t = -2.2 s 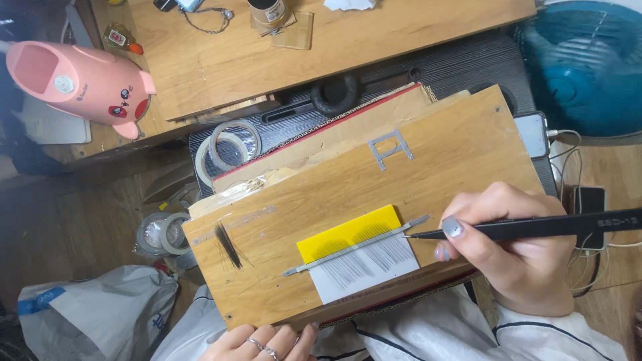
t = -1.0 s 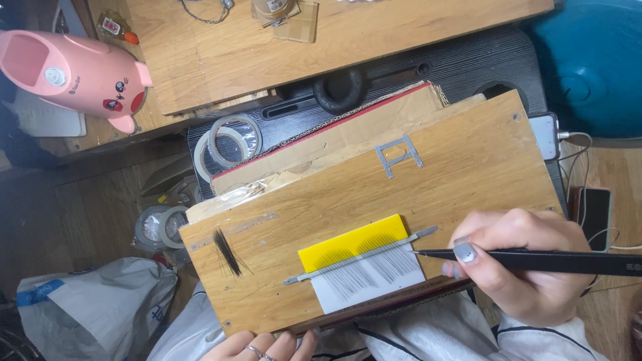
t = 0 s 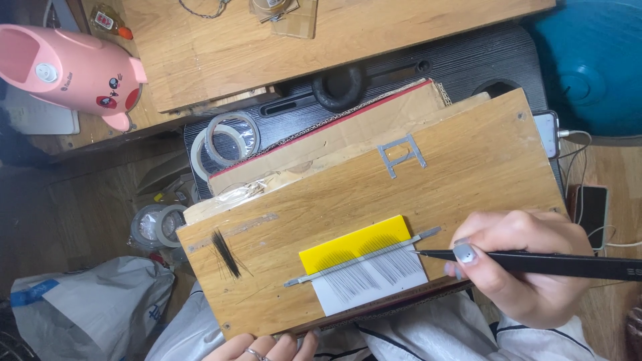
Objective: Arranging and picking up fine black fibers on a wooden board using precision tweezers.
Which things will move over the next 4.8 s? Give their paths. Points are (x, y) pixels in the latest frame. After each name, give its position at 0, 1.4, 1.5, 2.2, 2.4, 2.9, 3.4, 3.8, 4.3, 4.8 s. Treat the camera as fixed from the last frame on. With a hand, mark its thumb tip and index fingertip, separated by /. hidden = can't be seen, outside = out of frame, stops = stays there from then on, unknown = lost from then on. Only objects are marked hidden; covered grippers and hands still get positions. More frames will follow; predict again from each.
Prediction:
black precision tweezers: (534, 263) (506, 323) (505, 324) (520, 333) (530, 266) (529, 264) (529, 277) (528, 284) stops
left hand: (302, 348)/(309, 334) (315, 346)/(306, 335) (315, 343)/(306, 336) (314, 349)/(308, 338) (316, 354)/(308, 338) (304, 347)/(308, 336) (304, 349)/(305, 336) (299, 346)/(308, 334) (298, 344)/(306, 334) (300, 355)/(311, 342)
right hand: (465, 247)/(464, 253) (445, 310)/(451, 298) (445, 310)/(450, 297) (471, 318)/(477, 311) (479, 252)/(477, 262) (491, 258)/(491, 258) (487, 270)/(471, 287) (478, 269)/(472, 291) (474, 272)/(475, 295) (474, 275)/(472, 296)

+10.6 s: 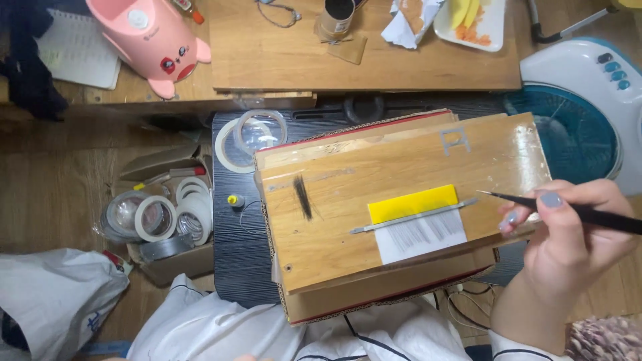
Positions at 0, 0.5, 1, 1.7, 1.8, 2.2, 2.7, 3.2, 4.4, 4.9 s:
black precision tweezers: (570, 212) (574, 190) (577, 194) (567, 248) (565, 251) (554, 260) (558, 252) (552, 256) (565, 242) (529, 222)
right hand: (547, 196)/(550, 203) (519, 169)/(522, 179) (522, 175)/(523, 179) (533, 231)/(535, 247) (529, 238)/(532, 248) (531, 242)/(527, 260) (530, 241)/(532, 235) (523, 241)/(525, 259) (543, 238)/(540, 232) (520, 212)/(518, 211)

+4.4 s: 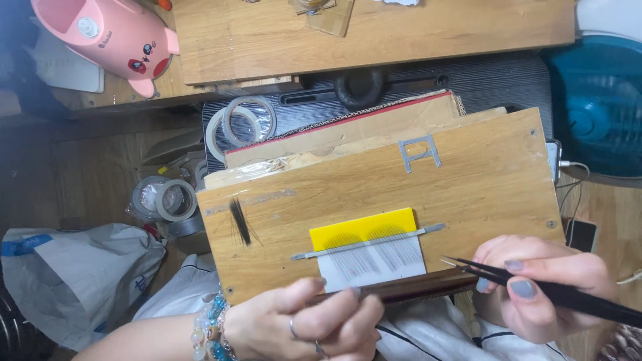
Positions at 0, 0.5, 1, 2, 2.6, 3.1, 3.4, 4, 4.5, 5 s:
black precision tweezers: (547, 290) (507, 257) (336, 316) (313, 306) (311, 305) (317, 290) (320, 302) (378, 300) (390, 302) (443, 279)
left hand: (366, 332)/(368, 325) outside outside (298, 360)/(289, 360) (299, 358)/(289, 359) outside outside outside outside/(254, 276) outside/(260, 278)
right hand: (520, 280)/(519, 272) (494, 246)/(499, 239) (294, 284)/(299, 267) (279, 272)/(282, 261) (277, 271)/(281, 259) (278, 260)/(287, 253) (278, 270)/(286, 274) (333, 276)/(342, 276) (338, 274)/(347, 279) (398, 253)/(397, 256)

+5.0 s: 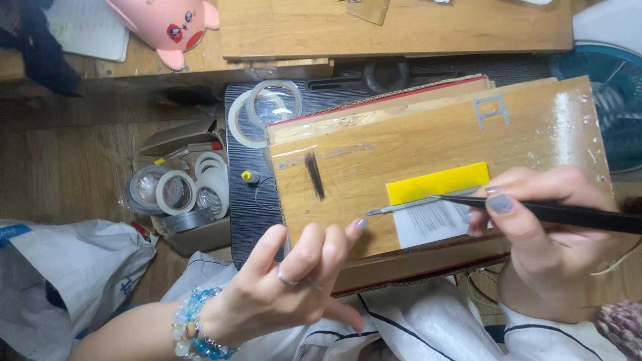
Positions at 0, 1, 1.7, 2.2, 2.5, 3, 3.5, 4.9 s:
black precision tweezers: (547, 212) (641, 151) outside outside outside (629, 219) (619, 223) (630, 219)
left hand: (377, 333)/(357, 221) (369, 304)/(339, 282) outside/(328, 330) outside/(327, 333) (363, 342)/(349, 313) (372, 314)/(370, 289) (374, 306)/(371, 284) (390, 282)/(388, 260)
right hand: (494, 194)/(486, 200) (581, 130)/(578, 146) (592, 171)/(597, 182) (575, 120)/(575, 135) (595, 174)/(603, 192) (579, 205)/(580, 214) (577, 210)/(573, 220) (577, 203)/(577, 219)

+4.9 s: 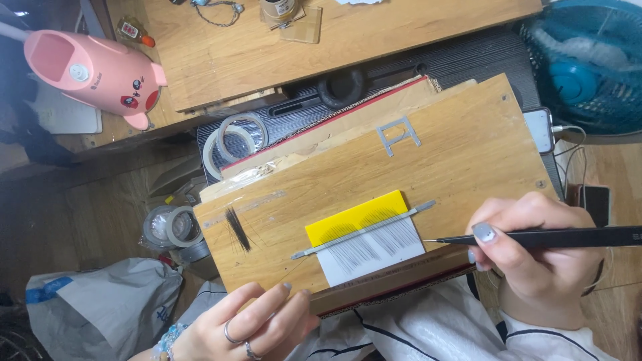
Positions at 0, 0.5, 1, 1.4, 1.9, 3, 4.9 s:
black precision tweezers: (540, 239) (539, 238) (543, 234) (540, 233) (543, 229) (546, 200) (542, 213)
left hand: (321, 319)/(309, 301) (379, 325)/(332, 303) (386, 317)/(346, 279) (382, 323)/(358, 272) (376, 330)/(353, 272) (249, 358)/(199, 324) outside
right hand: (484, 225)/(491, 239) (476, 226)/(482, 247) (478, 224)/(478, 241) (479, 223)/(479, 240) (478, 217)/(484, 237) (515, 191)/(515, 207) (511, 204)/(499, 213)

